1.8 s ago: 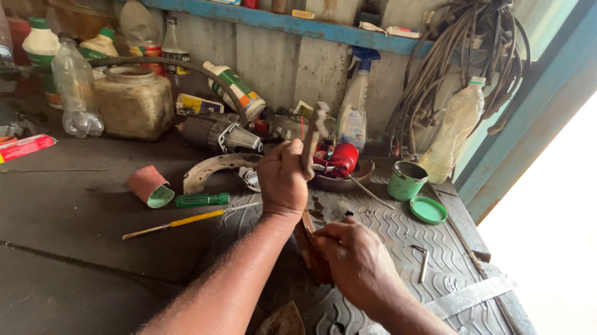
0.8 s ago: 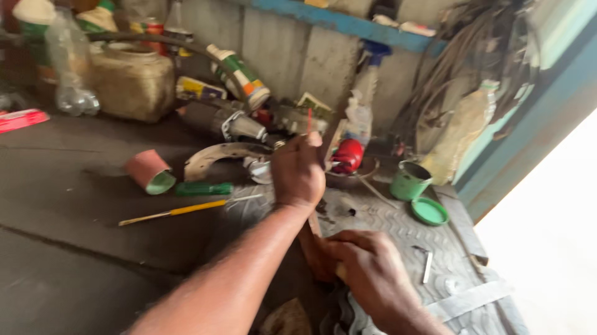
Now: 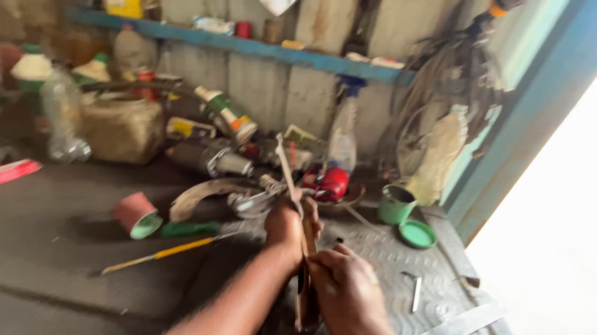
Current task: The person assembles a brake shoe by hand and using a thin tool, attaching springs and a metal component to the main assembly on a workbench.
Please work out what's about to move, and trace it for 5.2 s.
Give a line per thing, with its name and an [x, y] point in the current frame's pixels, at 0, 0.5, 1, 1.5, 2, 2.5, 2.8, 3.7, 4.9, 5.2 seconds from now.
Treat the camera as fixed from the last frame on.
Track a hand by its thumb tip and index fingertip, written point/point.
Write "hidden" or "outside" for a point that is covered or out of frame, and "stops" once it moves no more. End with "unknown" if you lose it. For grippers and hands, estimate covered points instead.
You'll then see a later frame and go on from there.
rusty brake shoe with lever: [307, 242] [315, 249] [312, 254] [318, 255] [314, 261] [311, 262] [311, 264] [305, 267] [298, 271] [298, 276]
folded piece of sandpaper: hidden hidden hidden hidden [370, 249] [358, 245] [333, 258] hidden [310, 273] [306, 269]
left hand: [297, 193]/[310, 212] [315, 204]/[327, 219] [312, 200]/[325, 218] [318, 203]/[327, 223] [336, 194]/[337, 221] [333, 204]/[337, 219] [332, 202]/[338, 227] [334, 209]/[342, 230] [319, 182]/[320, 202] [326, 187]/[323, 205]
right hand: [312, 266]/[311, 260] [329, 250]/[324, 243] [322, 256]/[321, 255] [323, 266]/[321, 267] [377, 237]/[368, 246] [357, 245]/[354, 243] [342, 268]/[330, 255] [340, 293]/[304, 273] [326, 287]/[312, 271] [312, 290]/[301, 275]

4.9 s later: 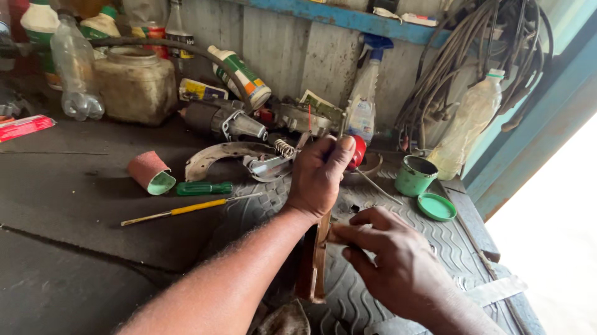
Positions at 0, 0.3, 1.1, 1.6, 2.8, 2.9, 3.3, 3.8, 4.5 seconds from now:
rusty brake shoe with lever: [321, 233] [320, 238] [321, 242] [324, 241] [321, 232] [324, 233] [325, 237] [324, 232] [289, 228]
folded piece of sandpaper: [334, 234] [329, 231] hidden hidden [355, 238] [350, 232] [333, 234] [374, 223] [383, 224]
left hand: [348, 141]/[347, 163] [356, 146]/[350, 167] [361, 146]/[349, 170] [363, 146]/[354, 167] [349, 145]/[346, 165] [354, 146]/[346, 167] [350, 142]/[346, 169] [413, 164]/[379, 163] [327, 133]/[290, 151]
right hand: [350, 250]/[336, 233] [335, 252]/[324, 237] [332, 280]/[322, 278] [330, 289]/[318, 290] [357, 233]/[363, 237] [354, 231]/[360, 234] [337, 234]/[346, 235] [379, 221]/[383, 222] [385, 219]/[390, 221]

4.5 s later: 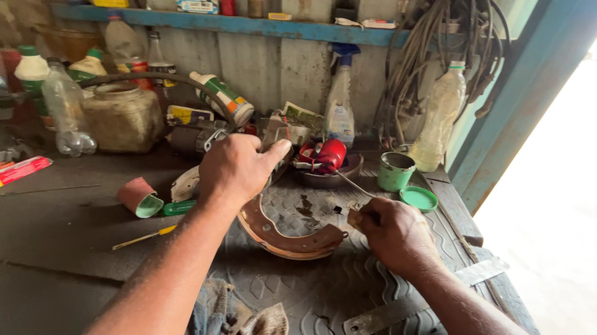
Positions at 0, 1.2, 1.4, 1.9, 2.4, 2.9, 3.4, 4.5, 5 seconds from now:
rusty brake shoe with lever: [266, 234] [269, 232] [274, 227] [269, 233] [290, 218] [291, 231] [296, 231] [292, 232] [292, 236]
folded piece of sandpaper: [356, 220] [338, 232] [342, 228] [332, 244] [331, 234] [330, 235] [319, 255] [318, 249] [345, 228]
left hand: [290, 143]/[260, 163] [242, 142]/[247, 154] [222, 144]/[238, 157] [226, 138]/[243, 154] [278, 152]/[288, 167] [305, 168]/[313, 174] [305, 172]/[315, 175] [300, 180]/[309, 186] [297, 178]/[307, 187]
right hand: [356, 215]/[363, 217] [341, 228]/[343, 228] [342, 224]/[345, 226] [329, 240]/[327, 240] [332, 231]/[329, 233] [335, 235]/[328, 231] [326, 253]/[330, 246] [326, 248]/[331, 241] [348, 227]/[362, 228]

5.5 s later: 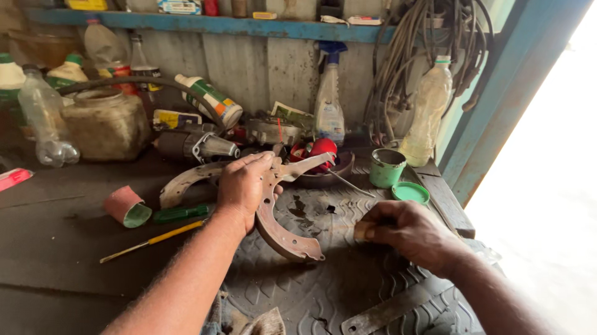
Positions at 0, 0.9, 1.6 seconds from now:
rusty brake shoe with lever: [268, 221] [312, 232] [297, 273]
folded piece of sandpaper: [361, 233] [370, 220] [380, 198]
left hand: [268, 156]/[277, 157] [292, 175]/[299, 177] [261, 282]/[249, 243]
right hand: [364, 232]/[361, 231] [365, 213]/[365, 212] [383, 197]/[380, 199]

